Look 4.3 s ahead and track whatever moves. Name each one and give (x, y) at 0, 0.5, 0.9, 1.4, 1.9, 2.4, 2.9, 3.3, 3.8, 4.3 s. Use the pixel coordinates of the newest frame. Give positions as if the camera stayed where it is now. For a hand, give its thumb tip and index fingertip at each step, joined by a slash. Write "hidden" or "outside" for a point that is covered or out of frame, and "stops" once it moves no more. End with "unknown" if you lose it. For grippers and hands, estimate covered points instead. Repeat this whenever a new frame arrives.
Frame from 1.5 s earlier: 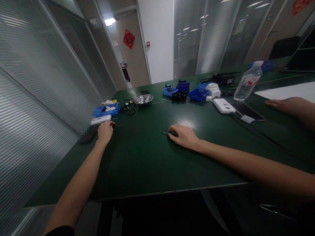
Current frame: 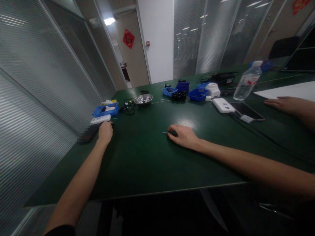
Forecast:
small black-handled screwdriver: (173, 133) (173, 133) (173, 133) (173, 134) (173, 135) (169, 137) (170, 138) (167, 140) (168, 137) (169, 136)
small black plastic casing: (112, 125) (113, 125) (117, 124) (155, 135) (154, 137) (153, 138) (153, 138) stops
left hand: (112, 126)/(113, 125) (110, 127)/(112, 124) (115, 126)/(119, 123) (155, 137)/(159, 129) (156, 138)/(160, 136) (157, 138)/(160, 136) (155, 138)/(159, 137) (154, 140)/(159, 138) (156, 142)/(160, 133) (155, 143)/(159, 133)
right hand: (170, 135)/(169, 132) (170, 135)/(169, 132) (170, 135)/(169, 133) (169, 136)/(168, 133) (169, 137)/(168, 135) (167, 140)/(165, 136) (167, 140)/(165, 137) (165, 143)/(162, 139) (165, 139)/(162, 136) (166, 139)/(163, 136)

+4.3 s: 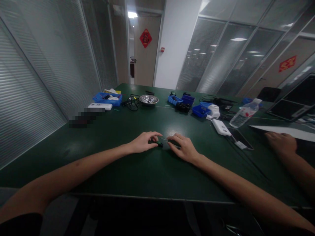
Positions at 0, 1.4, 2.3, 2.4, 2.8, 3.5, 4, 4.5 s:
small black plastic casing: (155, 142) (155, 143) (153, 135) (153, 137) (144, 143) (149, 143) (112, 116) hidden
tiny green circuit board: (159, 144) (159, 144) (154, 148) (154, 148) (154, 148) hidden hidden hidden
left hand: (158, 146)/(163, 137) (157, 146)/(164, 137) (155, 137)/(158, 131) (155, 139)/(159, 135) (145, 145)/(150, 146) (148, 144)/(155, 143) (112, 119)/(115, 116) (112, 117)/(114, 115)

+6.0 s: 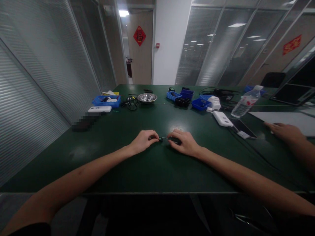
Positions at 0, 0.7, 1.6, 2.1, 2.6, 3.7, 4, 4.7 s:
small black plastic casing: (156, 139) (156, 139) (158, 141) (157, 141) (161, 139) (110, 119) hidden hidden
left hand: (158, 141)/(159, 140) (158, 140)/(162, 139) (161, 143)/(165, 142) (160, 144)/(165, 137) (161, 140)/(165, 139) (111, 120)/(111, 119) stops
right hand: (170, 142)/(168, 139) (170, 144)/(168, 141) (168, 146)/(164, 141) (169, 141)/(167, 138) (171, 136)/(170, 133) (171, 137)/(169, 134) stops

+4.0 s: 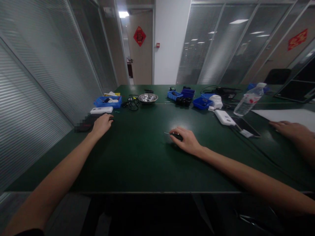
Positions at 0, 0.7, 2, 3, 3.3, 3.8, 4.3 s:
small black-handled screwdriver: (176, 136) (176, 136) (176, 137) (177, 141) (177, 141) (175, 142) (175, 143)
small black plastic casing: hidden hidden (114, 119) (158, 141) (156, 140) stops
left hand: (112, 120)/(113, 118) (112, 120)/(113, 120) (115, 121)/(116, 120) (160, 144)/(162, 142) (158, 142)/(160, 140) stops
right hand: (172, 137)/(170, 134) (172, 138)/(169, 135) (171, 138)/(169, 136) (173, 142)/(171, 140) (173, 143)/(170, 141) (171, 145)/(169, 142) (170, 145)/(168, 142)

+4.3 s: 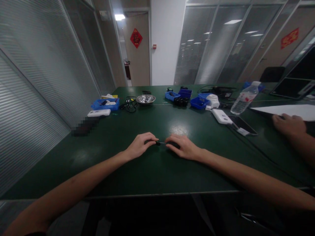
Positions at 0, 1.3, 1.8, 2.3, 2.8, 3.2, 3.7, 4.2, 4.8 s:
small black-handled screwdriver: (172, 144) (174, 140) (174, 138) (175, 139) (175, 139) (174, 140) (174, 140) stops
small black plastic casing: (153, 142) (152, 144) (154, 144) (156, 144) (115, 122) hidden hidden hidden hidden
small black plastic casing: hidden hidden hidden hidden hidden hidden (109, 121) (119, 123) (154, 142)
left hand: (156, 143)/(160, 143) (155, 147)/(160, 142) (156, 146)/(164, 146) (154, 145)/(159, 145) (116, 124)/(119, 122) (109, 123)/(111, 122) (108, 122)/(110, 122) (121, 125)/(124, 122) (156, 146)/(160, 140)
right hand: (168, 147)/(166, 144) (169, 140)/(167, 139) (169, 139)/(168, 138) (169, 140)/(167, 139) (169, 140)/(167, 139) (169, 141)/(167, 140) (169, 141)/(167, 140) (168, 142)/(166, 139) (168, 144)/(167, 142)

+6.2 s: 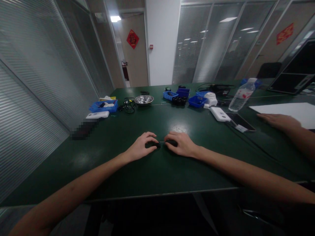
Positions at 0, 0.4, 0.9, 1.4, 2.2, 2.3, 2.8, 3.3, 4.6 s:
small black plastic casing: (153, 144) (154, 145) (148, 141) (141, 135) (109, 123) hidden hidden hidden hidden
left hand: (157, 148)/(159, 144) (156, 147)/(161, 144) (150, 144)/(154, 142) (141, 137)/(144, 134) (107, 126)/(109, 120) (107, 127)/(110, 121) (106, 125)/(108, 123) (104, 126)/(107, 125) (108, 125)/(111, 123)

